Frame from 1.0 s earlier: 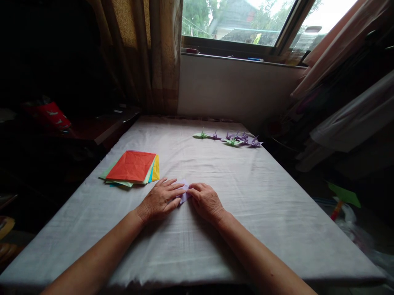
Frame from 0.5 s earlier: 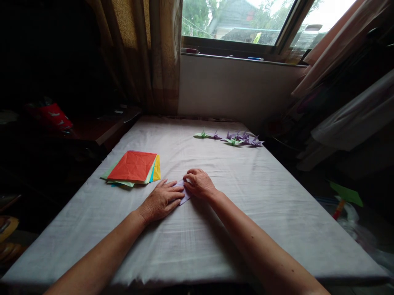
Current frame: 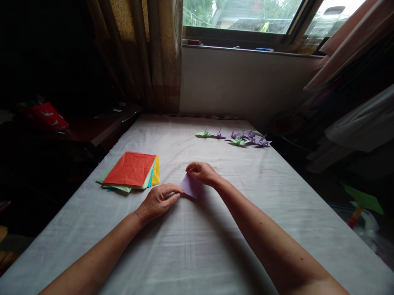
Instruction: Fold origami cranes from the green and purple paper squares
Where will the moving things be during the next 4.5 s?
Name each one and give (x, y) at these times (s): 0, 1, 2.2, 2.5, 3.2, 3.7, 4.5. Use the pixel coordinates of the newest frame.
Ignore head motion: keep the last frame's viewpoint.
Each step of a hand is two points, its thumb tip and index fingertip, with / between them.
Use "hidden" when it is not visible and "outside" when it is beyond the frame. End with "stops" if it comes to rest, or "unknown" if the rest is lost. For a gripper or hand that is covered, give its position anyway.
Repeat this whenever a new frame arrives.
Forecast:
folded purple paper square: (189, 186) (191, 175) (193, 179) stops
left hand: (178, 195)/(183, 194) (186, 186)/(190, 181) (187, 200)/(188, 183) (185, 197)/(185, 183) (186, 201)/(188, 185) (196, 196)/(197, 183) (189, 197)/(193, 184)
right hand: (190, 173)/(185, 172) (195, 193)/(193, 177) (190, 199)/(187, 180) (197, 199)/(196, 181) (197, 199)/(195, 181) unknown

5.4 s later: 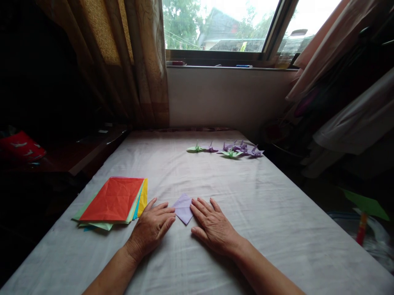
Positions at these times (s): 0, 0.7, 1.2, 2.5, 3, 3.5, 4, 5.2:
folded purple paper square: (183, 208) (183, 208) (183, 208) (183, 211) (183, 214) (181, 215) stops
left hand: (173, 219)/(179, 215) (177, 225)/(182, 213) (172, 219)/(177, 213) (181, 224)/(184, 217) (183, 227)/(185, 217) (181, 226)/(183, 218) (177, 226)/(177, 226) (175, 219)/(177, 210)

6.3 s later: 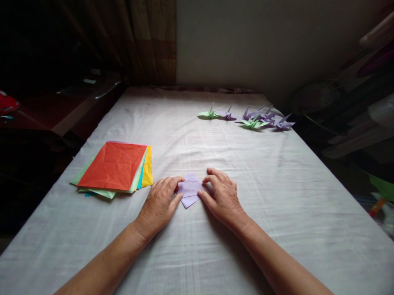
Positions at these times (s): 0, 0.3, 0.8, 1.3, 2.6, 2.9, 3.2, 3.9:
folded purple paper square: (189, 189) (190, 189) (191, 188) (189, 188) (197, 198) stops
left hand: (179, 193)/(185, 182) (178, 194)/(184, 185) (187, 195)/(186, 194) (182, 192)/(179, 192) (192, 203)/(193, 196) (191, 199)/(195, 195) (194, 208)/(196, 205) (192, 212)/(195, 205)
right hand: (201, 190)/(202, 184) (206, 190)/(203, 187) (205, 189)/(199, 181) (205, 190)/(199, 178) (211, 191)/(199, 191) (208, 197)/(204, 198) (207, 208)/(205, 208) (206, 203)/(204, 206)

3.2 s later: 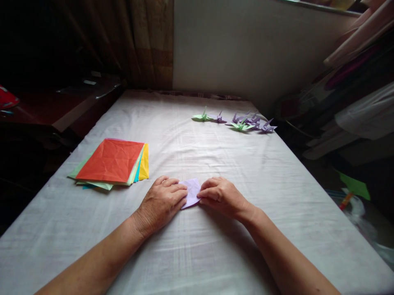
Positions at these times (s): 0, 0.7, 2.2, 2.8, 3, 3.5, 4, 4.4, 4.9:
left hand: (187, 198)/(189, 196) (185, 202)/(188, 196) (186, 201)/(187, 202) (185, 201)/(185, 204) (185, 202)/(186, 203) (187, 200)/(186, 199) (189, 201)/(193, 200) (188, 215)/(193, 203) (184, 215)/(189, 206)
right hand: (199, 199)/(197, 199) (198, 193)/(196, 197) (196, 188)/(195, 192) (195, 189)/(197, 193) (194, 189)/(196, 192) (195, 189)/(197, 191) stops

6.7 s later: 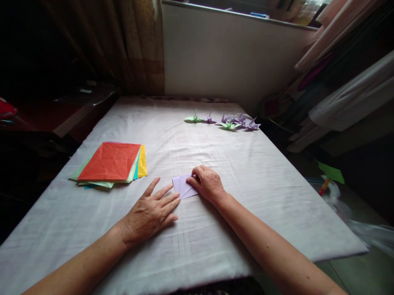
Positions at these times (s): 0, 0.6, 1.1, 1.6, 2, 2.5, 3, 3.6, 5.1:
folded purple paper square: (185, 186) (187, 187) (193, 173) (188, 168) (187, 169) stops
left hand: (178, 215)/(182, 202) (184, 198)/(185, 196) (183, 180)/(189, 176) (184, 167)/(183, 174) (182, 175)/(187, 168) (182, 179)/(187, 169) (181, 174)/(181, 175) (181, 175)/(179, 176) (178, 173)/(176, 175)
right hand: (188, 179)/(192, 177) (195, 177)/(194, 179) (200, 165)/(197, 170) (194, 163)/(193, 167) (192, 165)/(191, 164) (195, 176)/(190, 174) (193, 171)/(192, 176) (191, 175)/(192, 176) (190, 169)/(193, 171)

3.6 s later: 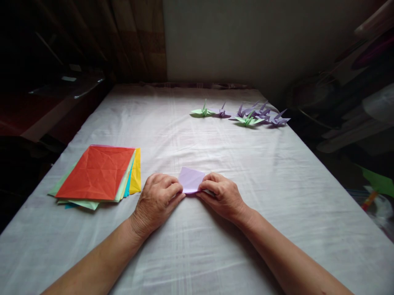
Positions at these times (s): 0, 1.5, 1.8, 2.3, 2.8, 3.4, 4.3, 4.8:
left hand: (183, 192)/(182, 192) (181, 187)/(178, 189) (180, 187)/(178, 188) (180, 188)/(179, 187) (179, 181)/(181, 175) (180, 174)/(178, 174) (181, 191)/(193, 184) (188, 194)/(194, 192)
right hand: (197, 191)/(198, 192) (196, 182)/(199, 184) (198, 182)/(198, 183) (194, 184)/(199, 184) (200, 183)/(200, 186) (185, 197)/(192, 194) (203, 189)/(199, 189) (202, 195)/(201, 195)

